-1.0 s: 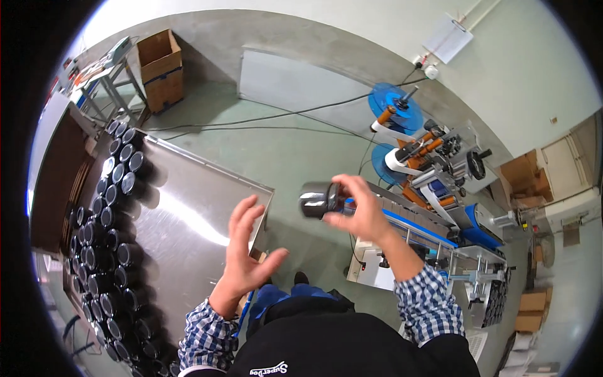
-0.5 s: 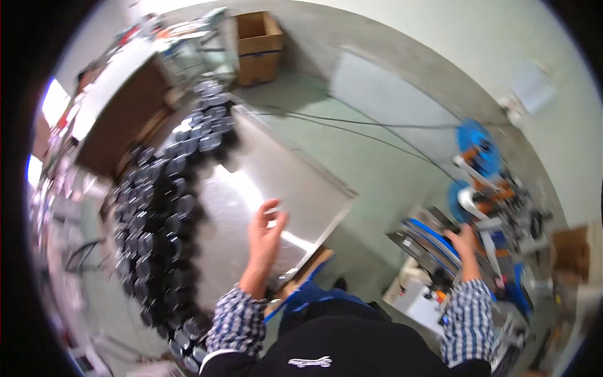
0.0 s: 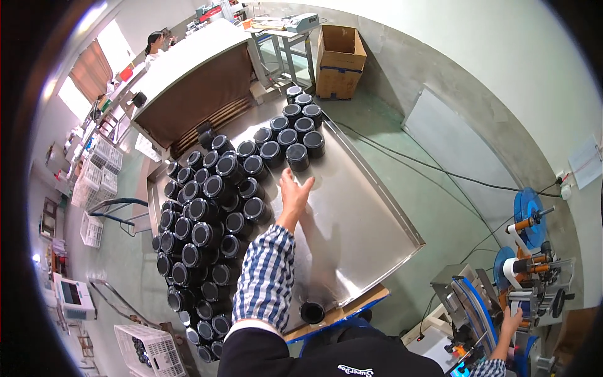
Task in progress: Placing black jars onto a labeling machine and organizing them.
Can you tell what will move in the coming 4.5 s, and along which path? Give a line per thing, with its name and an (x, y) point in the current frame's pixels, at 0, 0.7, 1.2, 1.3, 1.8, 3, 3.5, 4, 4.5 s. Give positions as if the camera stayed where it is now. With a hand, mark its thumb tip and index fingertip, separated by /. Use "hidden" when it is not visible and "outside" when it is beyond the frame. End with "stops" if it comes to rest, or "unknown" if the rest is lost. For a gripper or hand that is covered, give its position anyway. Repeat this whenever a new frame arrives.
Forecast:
black jar: (298, 156) (338, 182) (411, 279) (418, 291) (438, 325) (494, 285) (493, 301) hidden hidden
left hand: (316, 180)/(294, 170) (354, 196)/(334, 175) (405, 299)/(415, 253) (408, 310)/(421, 261) (417, 339)/(430, 276) (407, 300)/(421, 275) (394, 294)/(405, 267) (364, 265)/(362, 245) (268, 224)/(256, 200)
right hand: (508, 310)/(521, 309) (475, 287)/(483, 270) (403, 301)/(425, 252) (409, 311)/(428, 265) (423, 341)/(451, 303) (485, 289)/(502, 278) (484, 299)/(500, 298) (502, 306)/(511, 301) (452, 284)/(458, 271)

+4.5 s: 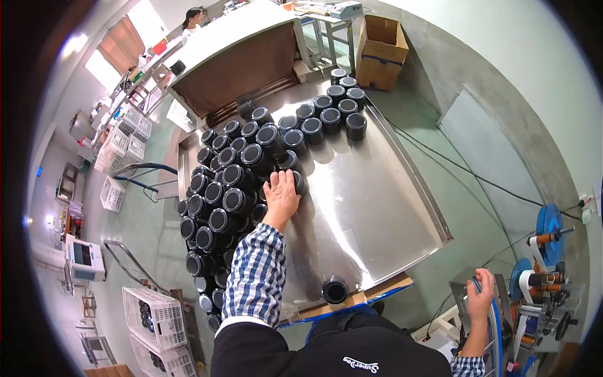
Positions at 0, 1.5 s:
black jar: (294, 184) outside
left hand: (301, 198)/(292, 172) outside/(503, 357)
right hand: (472, 283)/(480, 271) outside

